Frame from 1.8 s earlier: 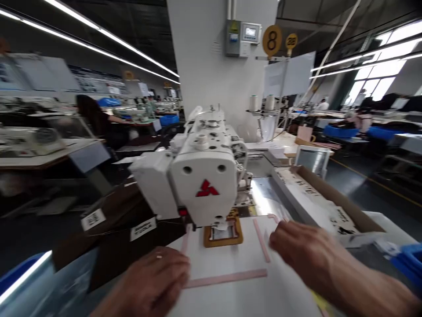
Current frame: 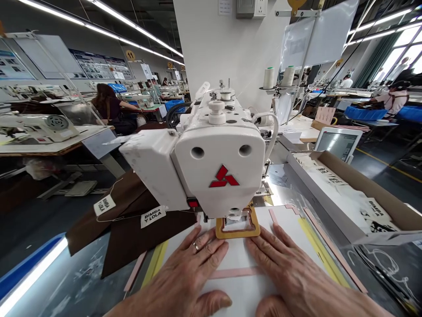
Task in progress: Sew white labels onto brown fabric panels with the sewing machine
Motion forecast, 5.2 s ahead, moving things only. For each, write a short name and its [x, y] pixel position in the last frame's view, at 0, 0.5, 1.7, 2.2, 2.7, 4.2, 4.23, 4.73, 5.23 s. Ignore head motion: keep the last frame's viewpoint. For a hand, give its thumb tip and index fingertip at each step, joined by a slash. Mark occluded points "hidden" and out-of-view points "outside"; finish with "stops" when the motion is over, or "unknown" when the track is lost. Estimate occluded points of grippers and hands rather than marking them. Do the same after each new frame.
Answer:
left hand: [225, 297]/[230, 246] [227, 311]/[229, 263] [235, 293]/[239, 238] [237, 291]/[239, 235] [233, 292]/[235, 235] [232, 284]/[235, 234] [232, 284]/[235, 235] [226, 283]/[232, 237] [227, 283]/[237, 233]
right hand: [253, 306]/[245, 239] outside/[244, 254] outside/[242, 255] [256, 312]/[243, 243] outside/[239, 242] [246, 293]/[240, 226] [247, 294]/[240, 228] unknown

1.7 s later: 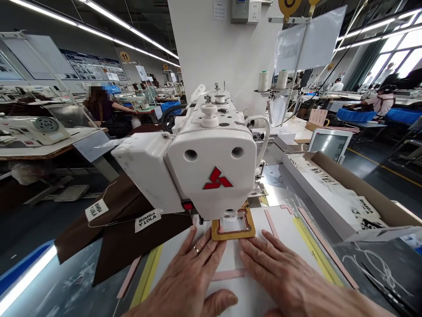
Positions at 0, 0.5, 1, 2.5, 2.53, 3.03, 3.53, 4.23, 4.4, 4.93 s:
left hand: [232, 296]/[234, 240] [233, 293]/[235, 237] [229, 295]/[231, 237] [228, 287]/[231, 236] [228, 287]/[231, 237] [223, 286]/[228, 239] [223, 286]/[233, 235] [229, 283]/[236, 233] [230, 282]/[236, 230] [229, 282]/[233, 229]
right hand: outside/[238, 257] [252, 314]/[239, 245] outside/[236, 244] [243, 295]/[237, 228] [244, 296]/[236, 230] unknown

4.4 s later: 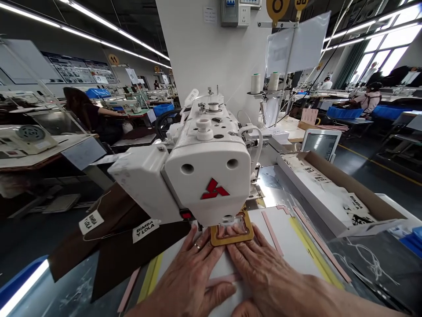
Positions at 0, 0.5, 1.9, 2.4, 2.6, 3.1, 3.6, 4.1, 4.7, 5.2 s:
plain brown fabric panel: hidden hidden outside outside hidden outside hidden hidden outside [239, 286]
right hand: outside/[226, 237] [233, 313]/[226, 235] outside outside outside outside outside outside/[281, 301] [269, 261]/[283, 278] [268, 234]/[279, 246]

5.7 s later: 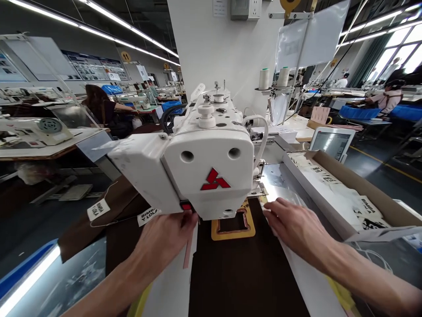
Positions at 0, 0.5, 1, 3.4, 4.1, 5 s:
plain brown fabric panel: [241, 260] [236, 249] [231, 241] [232, 236] [231, 228] [236, 219]
left hand: [196, 221]/[193, 230] [203, 253]/[203, 226] [203, 250]/[205, 224] [213, 295]/[228, 274] [236, 301]/[250, 267] [234, 290]/[238, 243]
right hand: [268, 214]/[265, 218] [258, 252]/[249, 227] [259, 241]/[249, 224] [277, 284]/[271, 256] [269, 280]/[259, 247] [276, 233]/[274, 241]

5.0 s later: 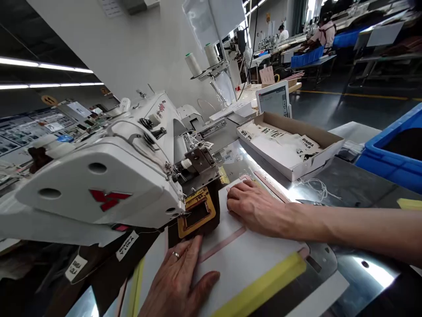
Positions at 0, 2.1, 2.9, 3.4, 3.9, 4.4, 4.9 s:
plain brown fabric panel: [193, 216] [187, 233] stops
left hand: [211, 273]/[202, 234] [174, 304]/[179, 266] [179, 301]/[181, 268] [176, 302]/[181, 270] [177, 300]/[181, 270] [177, 300]/[179, 271] [174, 302]/[176, 269]
right hand: [232, 209]/[235, 216] [244, 240]/[235, 227] [236, 236]/[230, 228] [239, 235]/[233, 228] stops

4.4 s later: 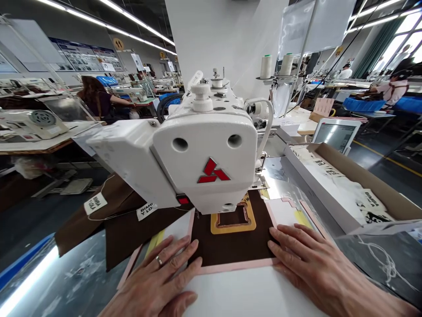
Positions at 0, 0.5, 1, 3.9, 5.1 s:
white printed label: hidden hidden hidden [260, 283] [230, 222]
left hand: [190, 290]/[202, 261] [189, 292]/[200, 257] [188, 292]/[197, 260] [261, 280]/[255, 276] [223, 252]/[230, 230]
right hand: [281, 263]/[267, 246] [282, 262]/[268, 247] [281, 262]/[269, 246] [285, 298]/[266, 294] [233, 215]/[230, 214]

